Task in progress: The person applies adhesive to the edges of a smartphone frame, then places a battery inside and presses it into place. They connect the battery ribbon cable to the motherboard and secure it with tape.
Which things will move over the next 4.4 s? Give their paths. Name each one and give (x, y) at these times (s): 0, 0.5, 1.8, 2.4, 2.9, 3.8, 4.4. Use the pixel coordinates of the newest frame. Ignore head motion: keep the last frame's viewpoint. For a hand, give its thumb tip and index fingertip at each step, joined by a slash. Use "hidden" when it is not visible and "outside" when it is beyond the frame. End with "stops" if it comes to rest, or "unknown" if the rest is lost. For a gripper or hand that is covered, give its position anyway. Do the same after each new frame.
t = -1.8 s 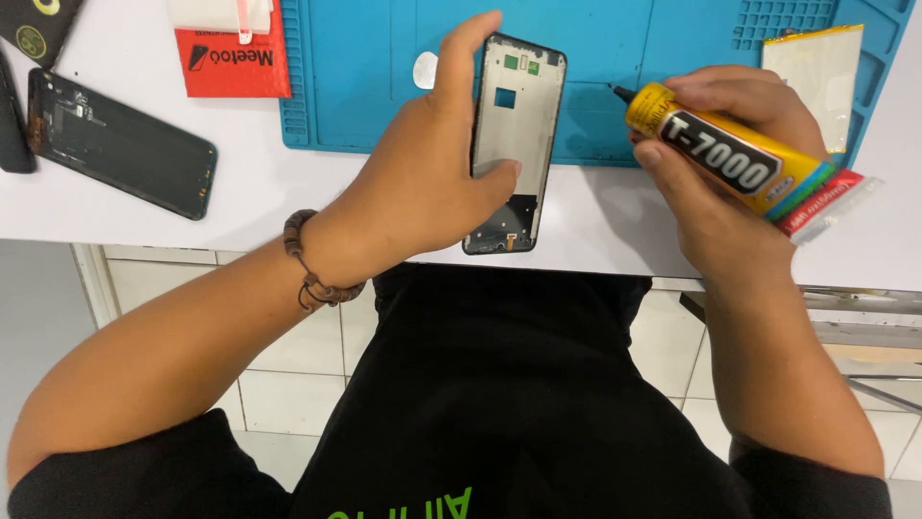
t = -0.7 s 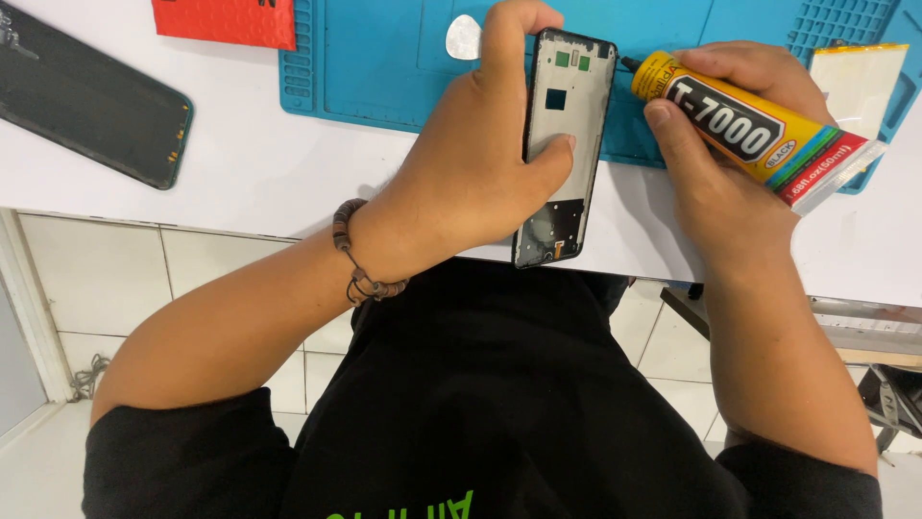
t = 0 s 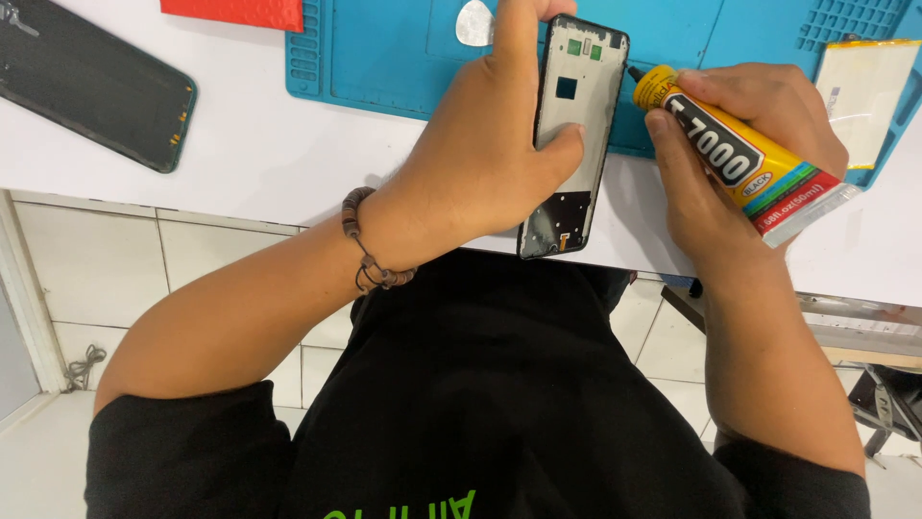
yellow T-7000 glue tube: (735, 156) (729, 180) (736, 181) (726, 207) (711, 246) (669, 314) (657, 337)
left hand: (571, 129)/(571, 16) (564, 124)/(575, 22) (562, 129)/(571, 18) (563, 129)/(557, 25) (563, 129)/(556, 57) (568, 129)/(557, 75) (565, 133)/(547, 93)
right hand: (657, 103)/(686, 85) (655, 125)/(678, 112) (656, 129)/(688, 113) (646, 151)/(670, 144) (638, 193)/(661, 180) (612, 260)/(637, 250) (600, 282)/(625, 270)

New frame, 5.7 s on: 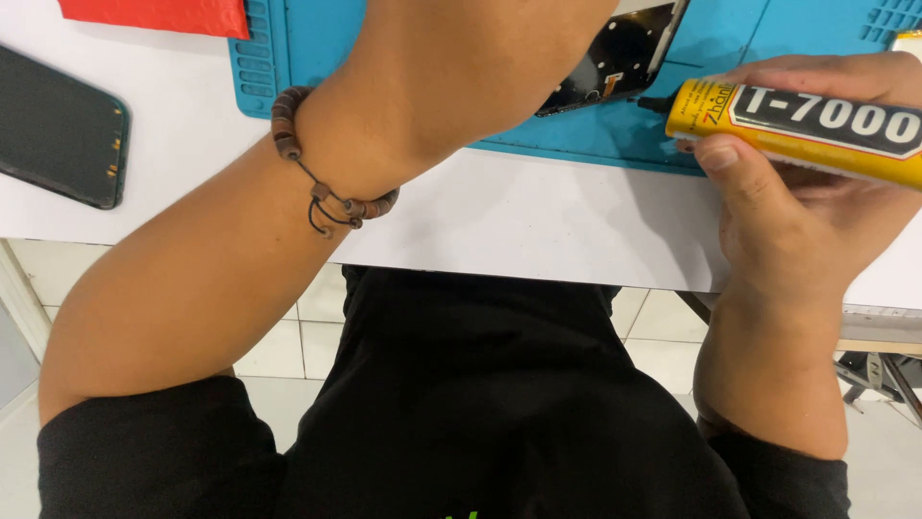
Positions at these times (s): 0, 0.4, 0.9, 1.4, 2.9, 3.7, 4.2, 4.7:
yellow T-7000 glue tube: (828, 127) (809, 122) (811, 126) (812, 127) (823, 124) (833, 126) (835, 133) (841, 132)
right hand: (709, 136)/(787, 82) (691, 137)/(771, 84) (694, 136)/(770, 86) (696, 128)/(778, 91) (716, 123)/(783, 83) (721, 112)/(777, 88) (730, 115)/(780, 95) (743, 113)/(798, 95)

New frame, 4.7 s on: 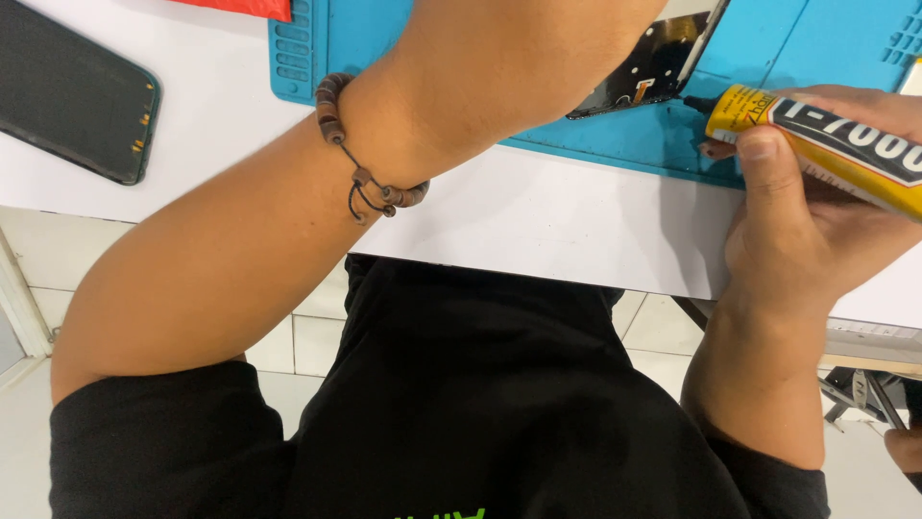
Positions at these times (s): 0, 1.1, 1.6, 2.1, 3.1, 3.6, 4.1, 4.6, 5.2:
smartphone frame with silver inner plate: hidden (645, 64) (677, 74) (660, 81) stops
yellow T-7000 glue tube: (850, 146) outside outside outside (889, 27) (873, 23) (872, 28) (880, 28) (885, 30)
right hand: (757, 123)/(810, 108) outside outside (899, 256)/outside (751, 14)/outside (740, 26)/outside (745, 24)/outside (761, 16)/outside (768, 12)/outside

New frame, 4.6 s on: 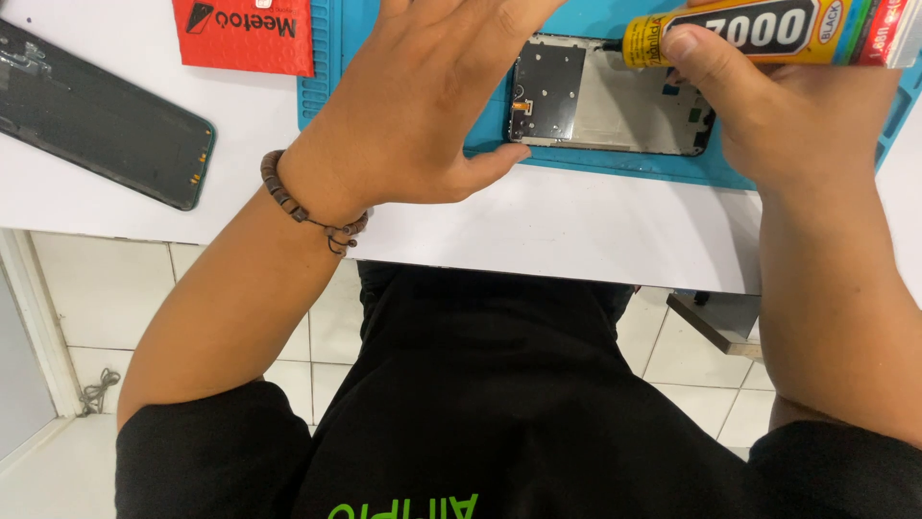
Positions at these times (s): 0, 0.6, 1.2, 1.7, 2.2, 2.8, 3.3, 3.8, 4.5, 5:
yellow T-7000 glue tube: (771, 32) (774, 33) (804, 36) (840, 43) (859, 48) (747, 129) (732, 130) (776, 138) (828, 153) outside
left hand: (531, 143)/outside (532, 141)/outside (531, 135)/(554, 4) (533, 133)/(543, 13) (531, 135)/(544, 8) (530, 138)/(538, 12) stops
right hand: (680, 34)/outside (684, 31)/outside (716, 30)/(746, 3) (757, 40)/(783, 18) (789, 50)/(803, 20) (651, 127)/(689, 103) (643, 130)/(675, 104) (689, 130)/(716, 114) (742, 139)/(774, 122) outside/(918, 253)

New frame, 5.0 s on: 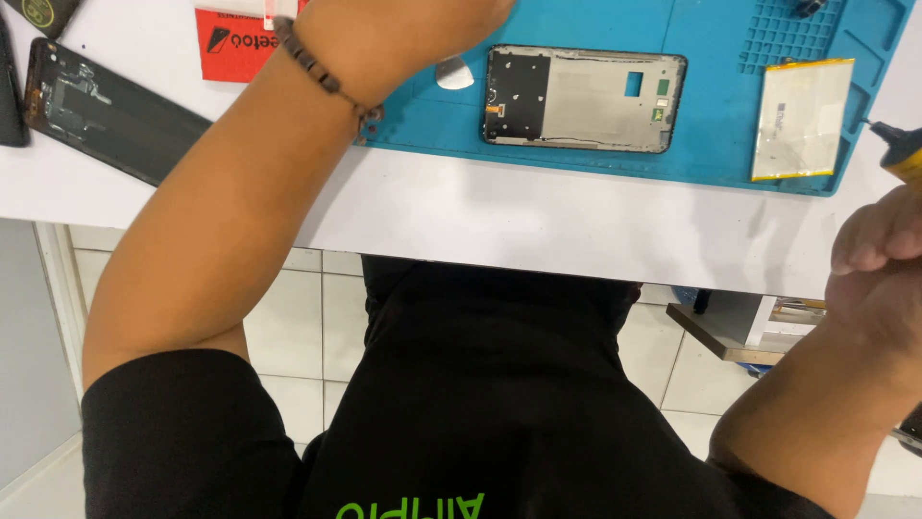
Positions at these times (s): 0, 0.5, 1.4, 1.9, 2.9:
yellow T-7000 glue tube: (908, 156) (897, 230) (670, 221) (668, 226) (648, 223)
small white glue cap: hidden (614, 3) (598, 187) (596, 194) (608, 207)
right hand: outside/(904, 248) (870, 249)/(892, 221) (633, 248)/(654, 182) (629, 251)/(654, 184) (618, 235)/(649, 186)

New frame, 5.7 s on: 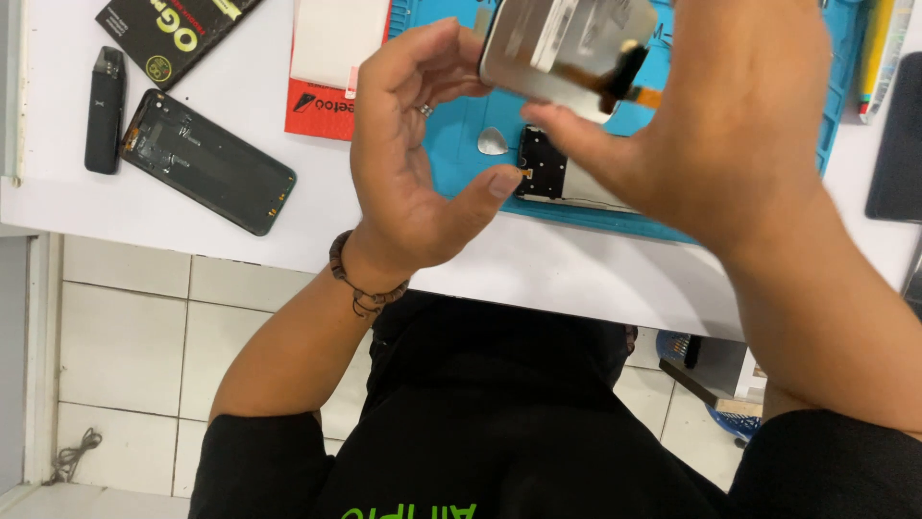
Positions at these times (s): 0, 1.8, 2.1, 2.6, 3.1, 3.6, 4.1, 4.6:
smartphone frame with silver inner plate: (594, 182) (594, 182) (621, 100) (617, 79) (581, 68) (580, 80) (602, 103) (600, 111)
phone display panel with orange ribbon cable: (569, 40) (829, 76) (839, 82) (863, 78) (846, 76) (785, 75) (683, 92) (658, 102)
left hand: (510, 168)/(447, 30) (553, 186)/(596, 82) (615, 150)/(642, 17) (618, 137)/outside (569, 102)/outside (574, 122)/outside (607, 145)/(609, 37) (603, 144)/(605, 49)
right hand: (522, 96)/outside (817, 96)/(785, 71) (813, 77)/(815, 76) outside (870, 115)/(874, 19) (764, 140)/(778, 38) (657, 161)/(692, 58) (635, 166)/(677, 65)

